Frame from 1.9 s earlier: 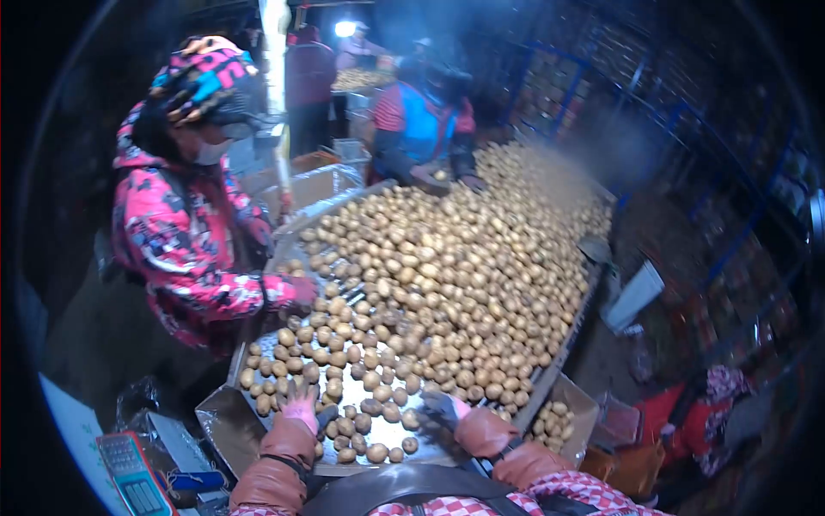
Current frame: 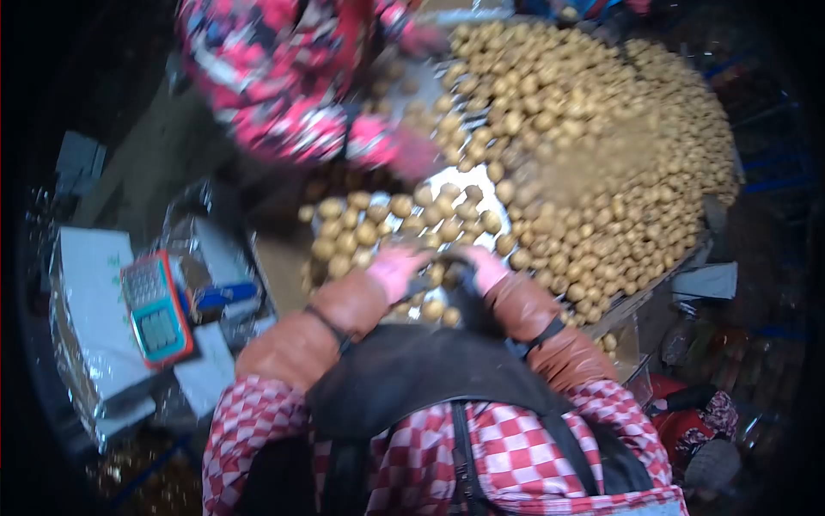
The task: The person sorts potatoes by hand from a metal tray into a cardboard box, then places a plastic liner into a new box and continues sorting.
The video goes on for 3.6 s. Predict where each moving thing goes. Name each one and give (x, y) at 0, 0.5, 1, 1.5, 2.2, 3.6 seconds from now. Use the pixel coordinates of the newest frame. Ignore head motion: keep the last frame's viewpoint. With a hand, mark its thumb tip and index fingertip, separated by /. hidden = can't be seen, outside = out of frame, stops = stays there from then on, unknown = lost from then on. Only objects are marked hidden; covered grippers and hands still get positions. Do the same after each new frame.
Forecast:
round yellow potato with blemish: hidden hidden (479, 225) (479, 225) (476, 230) (497, 230)
oval yellow potato: hidden (406, 221) (406, 221) (386, 227) hidden hidden
left hand: (418, 275)/(435, 255) (381, 283)/(399, 260) (422, 163)/(417, 142) (393, 243)/(390, 220) (435, 172)/(440, 159) (443, 247)/(452, 228)
right hand: (456, 269)/(450, 257) (480, 248)/(493, 213) (461, 266)/(450, 253) (521, 244)/(522, 234) (493, 254)/(490, 233) (531, 235)/(525, 238)

